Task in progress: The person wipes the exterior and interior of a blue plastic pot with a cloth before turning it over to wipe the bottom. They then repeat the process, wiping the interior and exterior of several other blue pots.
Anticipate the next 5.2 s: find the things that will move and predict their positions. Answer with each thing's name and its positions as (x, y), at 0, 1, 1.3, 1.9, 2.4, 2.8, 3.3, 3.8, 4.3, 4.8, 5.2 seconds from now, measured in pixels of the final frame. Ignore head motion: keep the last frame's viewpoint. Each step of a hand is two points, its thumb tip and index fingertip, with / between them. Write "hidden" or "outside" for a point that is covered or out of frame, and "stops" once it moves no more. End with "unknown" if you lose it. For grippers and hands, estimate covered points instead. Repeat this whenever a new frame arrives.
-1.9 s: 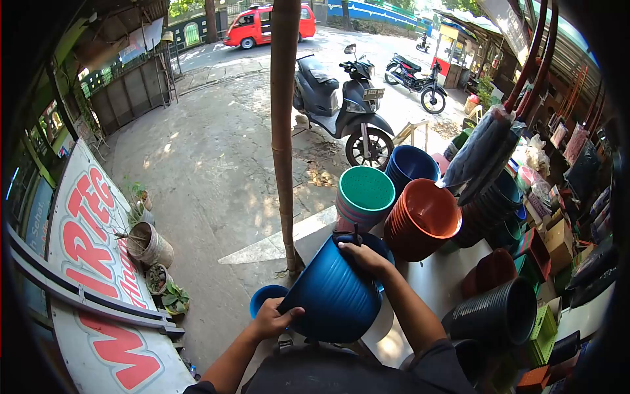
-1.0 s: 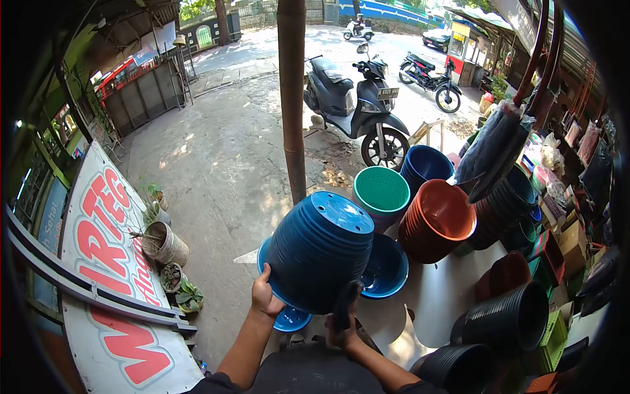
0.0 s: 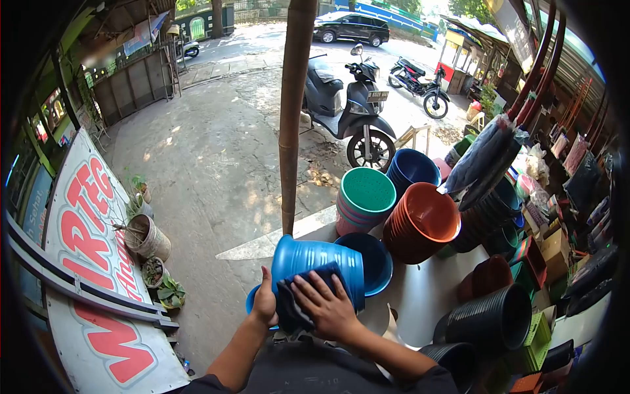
blue plastic pot: (317, 279) (319, 289) (311, 283) (290, 295) (278, 284) (284, 291) (310, 298) (361, 273) (363, 265) (358, 267) (358, 267)
dark blue cloth: (307, 293) (334, 272) (343, 307) (321, 280) (322, 308) (319, 300) (357, 316) (407, 292) (401, 275) (404, 279) (389, 273)
left hand: (265, 267)/(299, 269) (284, 292)/(296, 290) (265, 282)/(284, 281) (249, 289)/(267, 289) (256, 297)/(258, 294) (283, 331)/(290, 325) (269, 306)/(260, 287) (326, 271)/(318, 250) (336, 263)/(330, 244) (335, 265)/(326, 247) (334, 266)/(326, 250)
right hand: (308, 318)/(296, 287) (339, 298)/(330, 259) (338, 331)/(330, 308) (316, 293)/(328, 262) (322, 312)/(316, 302) (305, 307)/(330, 294) (343, 323)/(361, 312) (394, 298)/(407, 287) (393, 280)/(404, 272) (396, 286)/(406, 277) (385, 285)/(395, 268)

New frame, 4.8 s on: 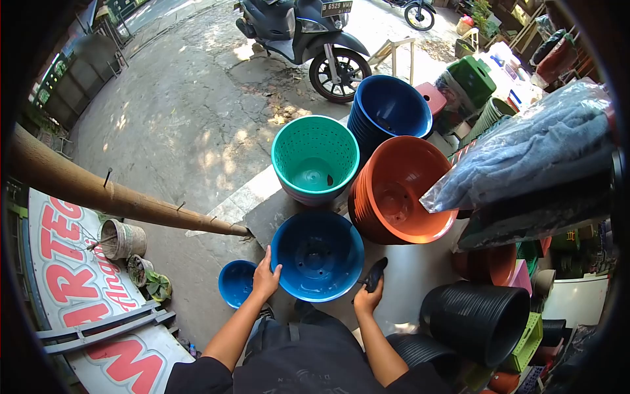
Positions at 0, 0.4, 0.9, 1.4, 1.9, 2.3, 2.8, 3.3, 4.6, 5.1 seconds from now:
blue plastic pot: (317, 256) (317, 256) (317, 259) (310, 260) (317, 242) stops
blue plastic pot: (239, 284) (239, 284) (239, 284) (239, 284) (239, 284) (239, 284) (241, 285) (243, 285) (211, 299) (222, 326)
dark blue cloth: (375, 275) (354, 271) (354, 275) (350, 282) (271, 317) (250, 304) (263, 281) (262, 276) (240, 314) (261, 340)
left hand: (281, 267)/(266, 245) (280, 267)/(267, 248) (280, 268)/(267, 250) (280, 266)/(267, 247) (230, 319)/(225, 308) (212, 333)/(210, 329) (228, 307)/(224, 303) (235, 302)/(234, 305) (189, 314)/(190, 306) (199, 343)/(200, 328)
right hand: (364, 285)/(379, 272) (349, 286)/(362, 263) (350, 289)/(363, 266) (349, 299)/(360, 274) (274, 329)/(275, 309) (250, 311)/(252, 306) (264, 284)/(267, 269) (262, 275)/(266, 268) (244, 310)/(251, 300) (256, 346)/(267, 329)

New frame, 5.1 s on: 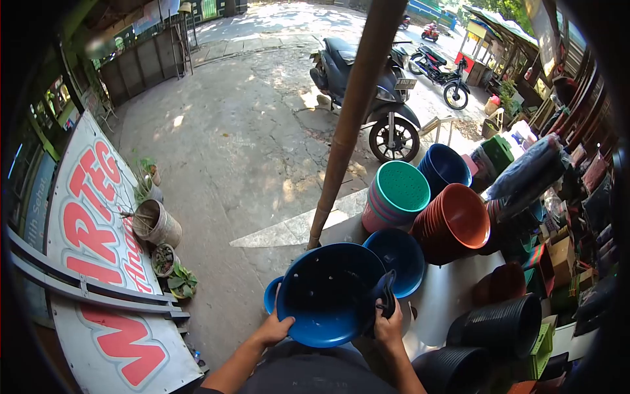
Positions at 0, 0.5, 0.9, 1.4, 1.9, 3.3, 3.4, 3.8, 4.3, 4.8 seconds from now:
blue plastic pot: (332, 295) (374, 290) (369, 286) (368, 292) (374, 297) (367, 298) (368, 298) (367, 298) (363, 291) (361, 294)
dark blue cloth: (382, 295) hidden hidden hidden hidden hidden hidden hidden (377, 275) hidden
left hand: (292, 317)/(291, 304) (343, 318)/(337, 299) (335, 315)/(327, 295) (330, 328)/(315, 296) (338, 331)/(324, 294) (328, 335)/(315, 303) (327, 334)/(315, 302) (330, 333)/(317, 301) (329, 323)/(322, 309) (325, 327)/(320, 313)
right hand: (377, 301)/(388, 286) (340, 296)/(343, 282) (350, 302)/(350, 286) (342, 296)/(343, 287) (337, 287)/(341, 277) (335, 285)/(336, 277) (335, 286)/(336, 279) (337, 288)/(334, 279) (371, 271)/(371, 265) (345, 292)/(345, 280)

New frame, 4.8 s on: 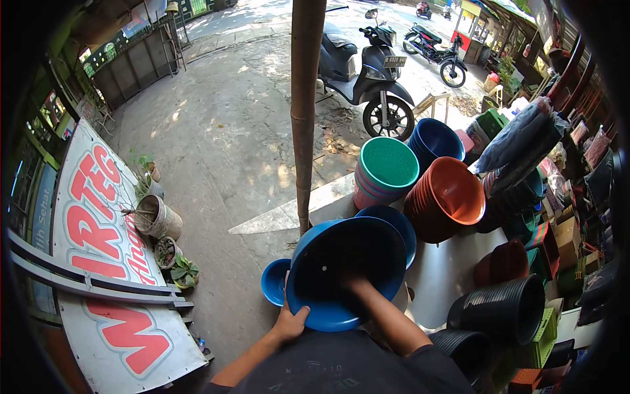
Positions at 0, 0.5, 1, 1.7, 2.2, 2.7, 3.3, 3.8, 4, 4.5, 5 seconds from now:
blue plastic pot: (345, 274) (332, 272) (323, 269) (330, 270) (344, 274) (310, 279) (292, 279) (279, 268) (275, 258) (298, 273) (276, 262)
dark blue cloth: hidden hidden hidden hidden hidden hidden (273, 305) (256, 244) (237, 279) (260, 278) (314, 268)
left hand: (304, 306)/(300, 292) (291, 303)/(288, 291) (281, 302)/(280, 288) (286, 305)/(284, 288) (298, 310)/(299, 299) (267, 310)/(260, 288) (253, 308)/(243, 282) (247, 299)/(257, 295) (240, 292)/(256, 289) (256, 300)/(264, 292) (239, 293)/(241, 281)
right hand: (327, 271)/(328, 259) (336, 284)/(335, 276) (323, 289)/(320, 281) (288, 285)/(286, 283) (318, 249)/(310, 238) (320, 277)/(317, 261) (266, 302)/(273, 296) (265, 232)/(249, 236) (233, 287)/(237, 277) (254, 290)/(255, 290) (305, 287)/(305, 264)

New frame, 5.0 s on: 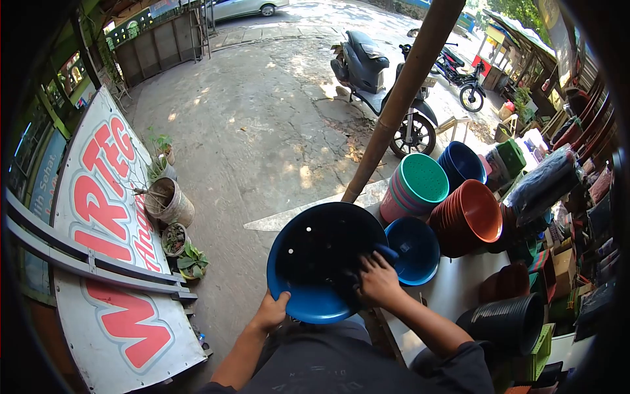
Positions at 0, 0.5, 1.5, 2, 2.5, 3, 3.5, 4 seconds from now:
blue plastic pot: (329, 263) (335, 265) (307, 251) (303, 237) (311, 258) (300, 230) (300, 249) (310, 254)
dark blue cloth: (366, 271) (290, 272) (348, 281) (312, 292) (348, 290) (307, 287) (344, 279) (321, 293)
left hand: (286, 293)/(286, 279) (296, 293)/(300, 280) (263, 289)/(264, 274) (287, 285)/(283, 274) (270, 291)/(271, 278) (285, 278)/(286, 270) (260, 274)/(244, 251) (294, 294)/(296, 294)
right hand: (357, 289)/(357, 267) (305, 291)/(291, 260) (344, 294)/(332, 284) (306, 300)/(301, 289) (348, 302)/(335, 294) (307, 292)/(302, 281) (339, 292)/(326, 284) (334, 302)/(323, 294)

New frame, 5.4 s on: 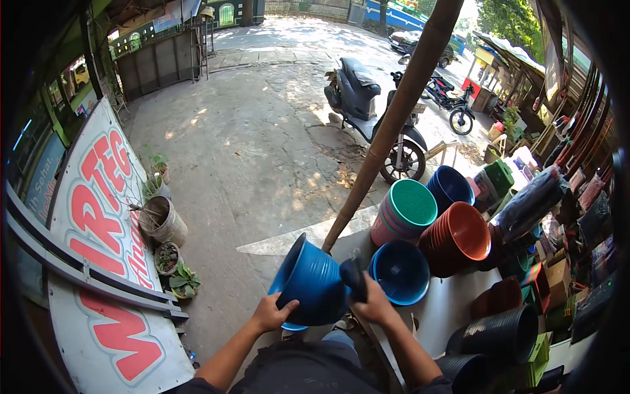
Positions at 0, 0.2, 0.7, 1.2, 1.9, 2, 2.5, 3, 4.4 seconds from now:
blue plastic pot: (313, 284) (321, 280) (314, 292) (304, 271) (292, 262) (298, 275) (302, 283) (292, 275) (294, 295)
dark blue cloth: (353, 279) (305, 304) (326, 241) (283, 282) (351, 293) (365, 247) (280, 267) (356, 271) (320, 269)
left hand: (298, 304)/(293, 302) (270, 288)/(295, 293) (283, 319)/(282, 319) (261, 271)/(284, 271) (221, 270)/(247, 263) (222, 277)/(247, 271) (258, 269)/(278, 275) (235, 274)/(260, 273) (255, 292)/(270, 291)
right hand: (348, 304)/(350, 279) (294, 338)/(283, 308) (322, 245)/(318, 257) (273, 316)/(271, 277) (358, 263)/(336, 259) (365, 248)/(343, 250) (283, 293)/(273, 254) (357, 276)/(349, 256) (331, 287)/(321, 263)

